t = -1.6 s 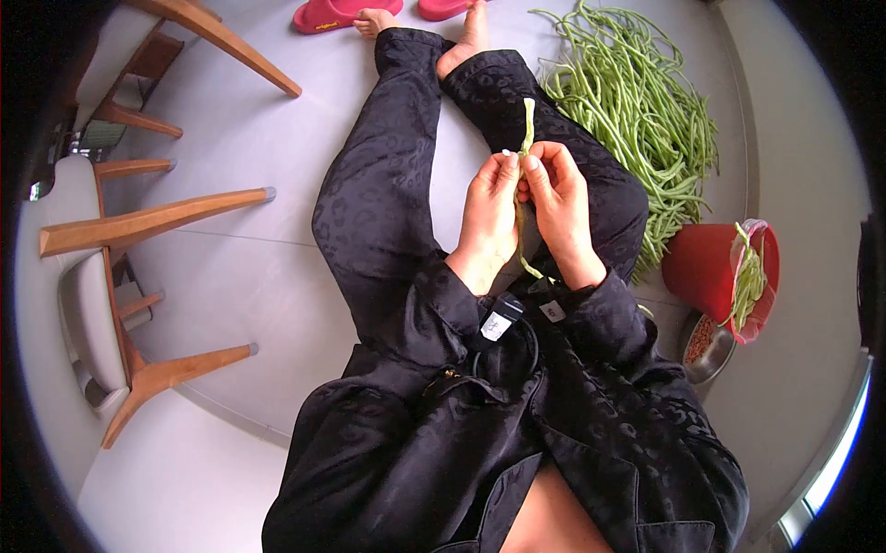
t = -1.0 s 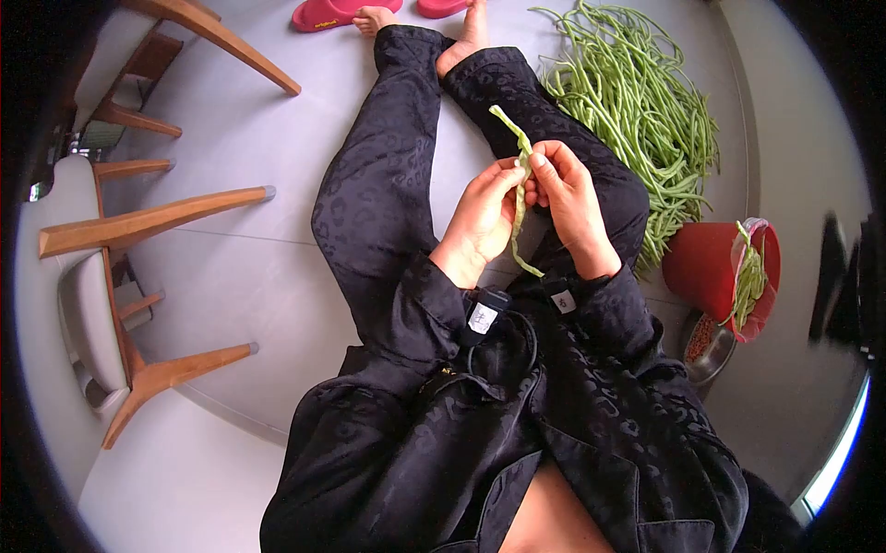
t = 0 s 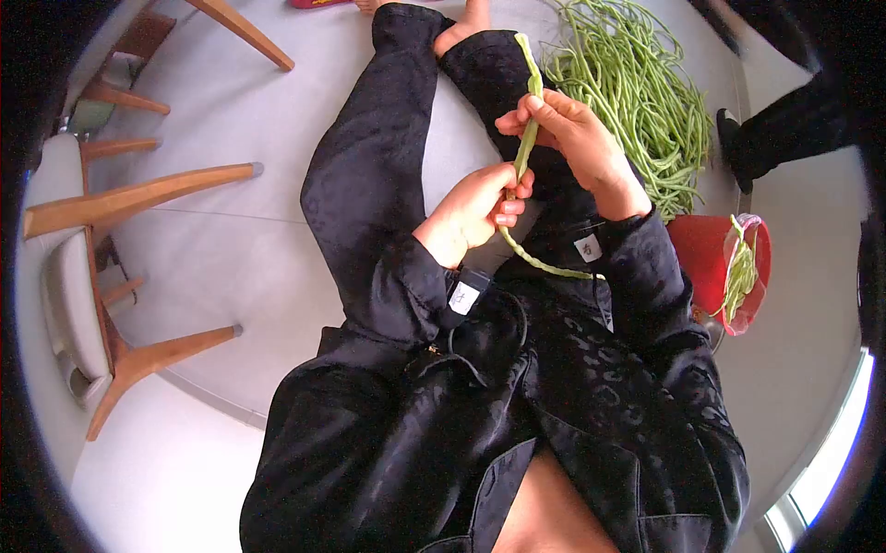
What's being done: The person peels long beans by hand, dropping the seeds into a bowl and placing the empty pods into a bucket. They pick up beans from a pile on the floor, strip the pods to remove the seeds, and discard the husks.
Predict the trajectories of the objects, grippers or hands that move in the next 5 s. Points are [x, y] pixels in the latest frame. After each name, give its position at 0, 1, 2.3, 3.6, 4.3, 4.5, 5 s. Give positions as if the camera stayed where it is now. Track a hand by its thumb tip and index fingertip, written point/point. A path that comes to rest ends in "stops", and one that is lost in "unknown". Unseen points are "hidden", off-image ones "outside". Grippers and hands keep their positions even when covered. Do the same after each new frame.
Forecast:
long green bean pod: [519, 169] [554, 145] [564, 167] [533, 174] [522, 175] [526, 168] [542, 170]
left hand: [520, 177]/[524, 184] [520, 195]/[528, 205] [530, 236]/[535, 246] [515, 167]/[526, 176] [509, 170]/[519, 178] [510, 161]/[522, 170] [528, 169]/[541, 168]
right hand: [531, 97]/[519, 116] [618, 41]/[590, 48] [634, 37]/[612, 42] [525, 188]/[522, 195] [524, 191]/[531, 196] [523, 196]/[525, 198] [541, 188]/[540, 190]

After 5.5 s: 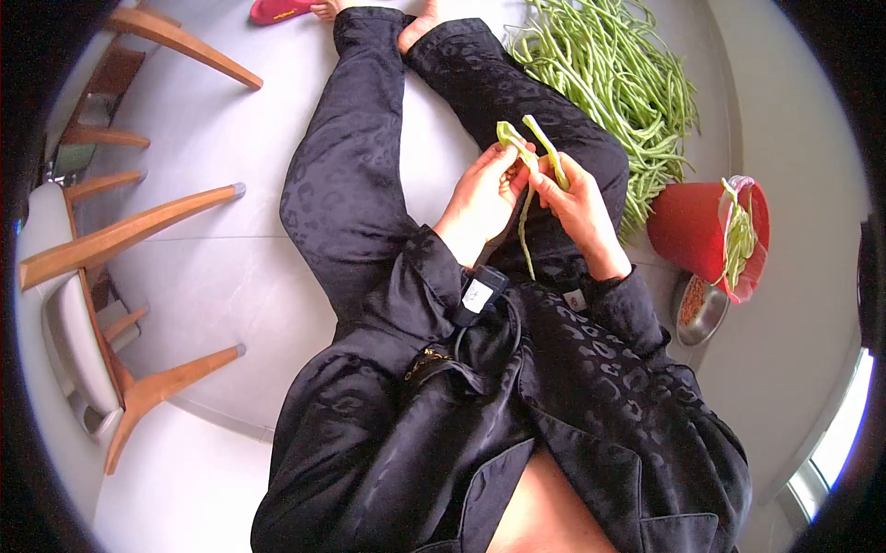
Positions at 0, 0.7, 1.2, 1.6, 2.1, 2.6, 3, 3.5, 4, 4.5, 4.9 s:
long green bean pod: [527, 158] [518, 157] [525, 154] [532, 156] [608, 179] [753, 229] [732, 247] stops
handful of brown bean seeds: hidden [506, 180] [519, 179] [524, 185] [546, 182] [576, 174] [663, 171] hidden hidden hidden hidden
left hand: [505, 148]/[519, 141] [492, 147]/[507, 144] [506, 147]/[524, 142] [515, 152]/[534, 150] [531, 145]/[565, 146] [579, 139]/[596, 138] [666, 136]/[687, 146] [703, 289]/[713, 290] [728, 216]/[722, 234] [612, 66]/[622, 72] unknown
right hand: [534, 175]/[539, 178] [523, 184]/[537, 183] [528, 181]/[529, 177] [536, 174]/[539, 180] [640, 162]/[624, 162] [756, 238]/[756, 231] [773, 283]/[766, 269] [703, 264]/[692, 239] [702, 305]/[700, 298] [669, 245]/[659, 238] [647, 113]/[650, 114]

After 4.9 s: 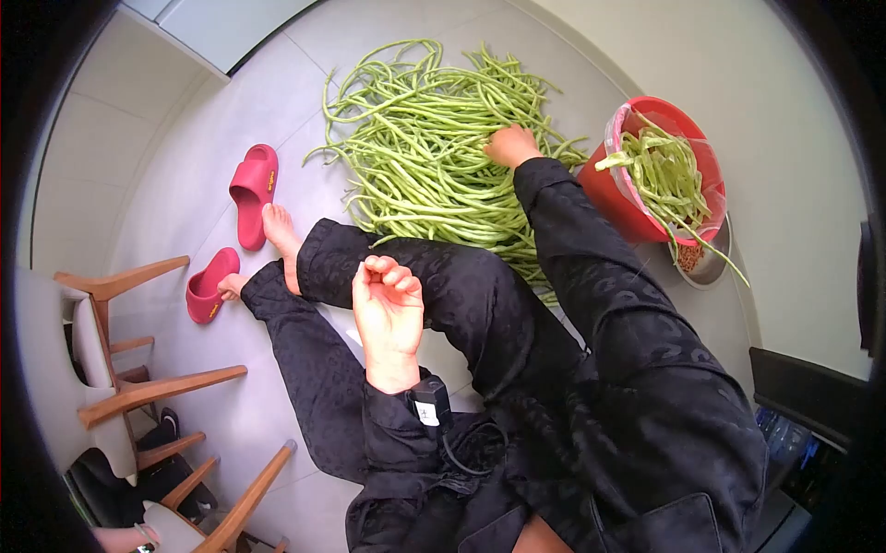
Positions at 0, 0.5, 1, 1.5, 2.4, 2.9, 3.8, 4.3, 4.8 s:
smooth long green bean: hidden hidden [527, 145] [456, 374] [420, 309] [444, 238] hidden hidden hidden
bumpy long green bean pod: hidden hidden hidden hidden hidden hidden [447, 370] [437, 391] [406, 395]
right hand: [493, 151]/[498, 145] [504, 207]/[511, 197] [531, 163]/[529, 152] [452, 398]/[440, 389] [520, 227]/[501, 221] [490, 172]/[497, 169] [458, 368]/[461, 371] [433, 388]/[433, 390] [410, 347]/[406, 342]

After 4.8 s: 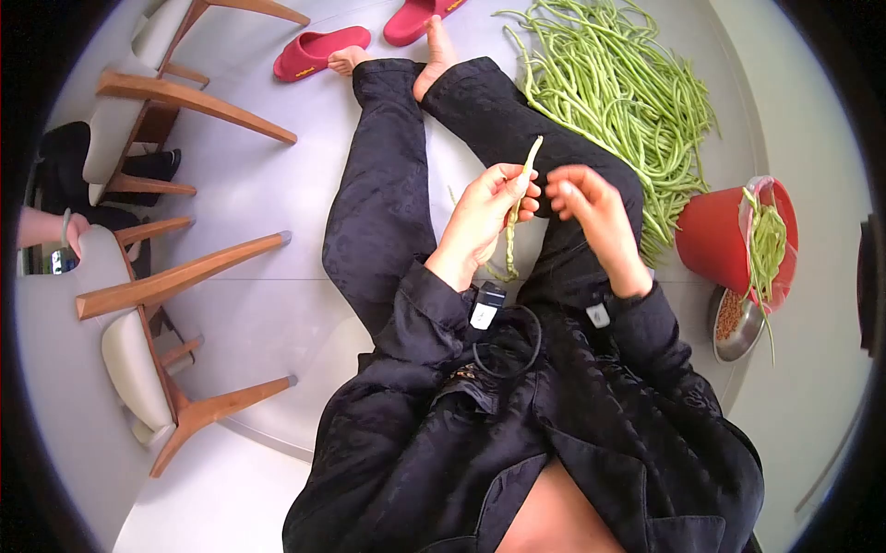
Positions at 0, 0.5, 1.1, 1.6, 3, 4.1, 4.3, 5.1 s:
bumpy long green bean pod: [512, 228] [539, 193] [541, 191] [541, 185] [539, 179] [531, 218] stops
left hand: [522, 177]/[532, 175] [545, 182]/[545, 185] [536, 182]/[535, 192] [535, 180]/[535, 189] [535, 180]/[543, 188] [541, 181]/[553, 191] [546, 187]/[556, 194] [546, 180]/[550, 182]
right hand: [561, 185]/[552, 181] [551, 174]/[546, 172] [546, 181]/[544, 184] [543, 176]/[540, 183] [548, 171]/[548, 180] [561, 164]/[554, 168] stops

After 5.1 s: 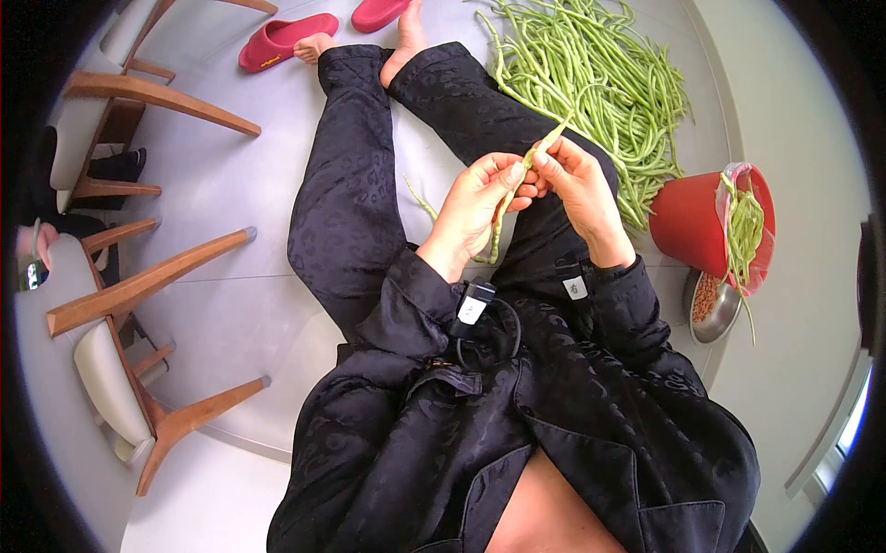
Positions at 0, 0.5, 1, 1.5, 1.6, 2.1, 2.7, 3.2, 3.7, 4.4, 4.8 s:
bumpy long green bean pod: [504, 205] [513, 208] [516, 212] [517, 190] [516, 186] [512, 201] [509, 201] [506, 211] [508, 186] [499, 162] [545, 129]
left hand: [520, 165]/[524, 167] [520, 164]/[524, 164] [527, 164]/[530, 172] [526, 190]/[521, 187] [526, 185]/[521, 185] [515, 181]/[525, 186] [513, 177]/[519, 184] [512, 185]/[521, 194] [504, 159]/[518, 157] [494, 129]/[501, 132] [465, 125]/[466, 128]
right hand: [538, 154]/[532, 157] [533, 165]/[533, 165] [538, 163]/[532, 166] [528, 178]/[527, 183] [526, 174]/[528, 181] [520, 179]/[525, 186] [517, 165]/[517, 172] [517, 161]/[515, 168] [532, 132]/[530, 139] [510, 141]/[507, 131] [613, 75]/[615, 63]

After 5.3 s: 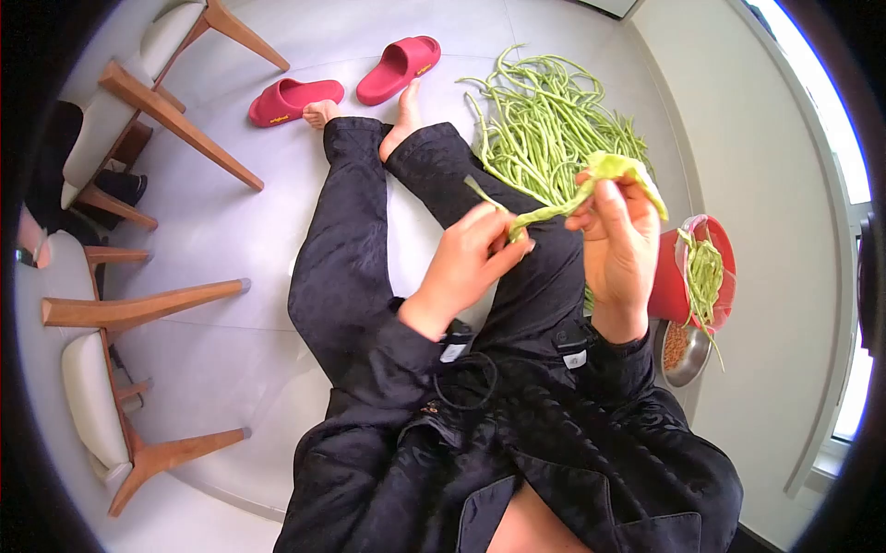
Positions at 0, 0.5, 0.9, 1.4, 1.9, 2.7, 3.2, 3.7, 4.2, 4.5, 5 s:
bumpy long green bean pod: [551, 212] [495, 218] [488, 250] [487, 237] [485, 254] [479, 255] [487, 244] [485, 243] [485, 244] [484, 242] [484, 249]
left hand: [527, 247]/[514, 235] [510, 221]/[495, 214] [487, 220]/[494, 227] [488, 229]/[491, 232] [491, 242]/[500, 252] [478, 234]/[486, 233] [479, 237]/[482, 236] [482, 232]/[488, 237] [474, 231]/[491, 235] stops
right hand: [609, 184]/[603, 169] [510, 215]/[503, 213] [502, 222]/[499, 223] [498, 221]/[497, 219] [492, 235]/[490, 231] [499, 220]/[499, 220] [495, 227]/[494, 226] [490, 232]/[490, 237] [488, 240]/[487, 239] [485, 238]/[484, 239] [496, 225]/[492, 230]

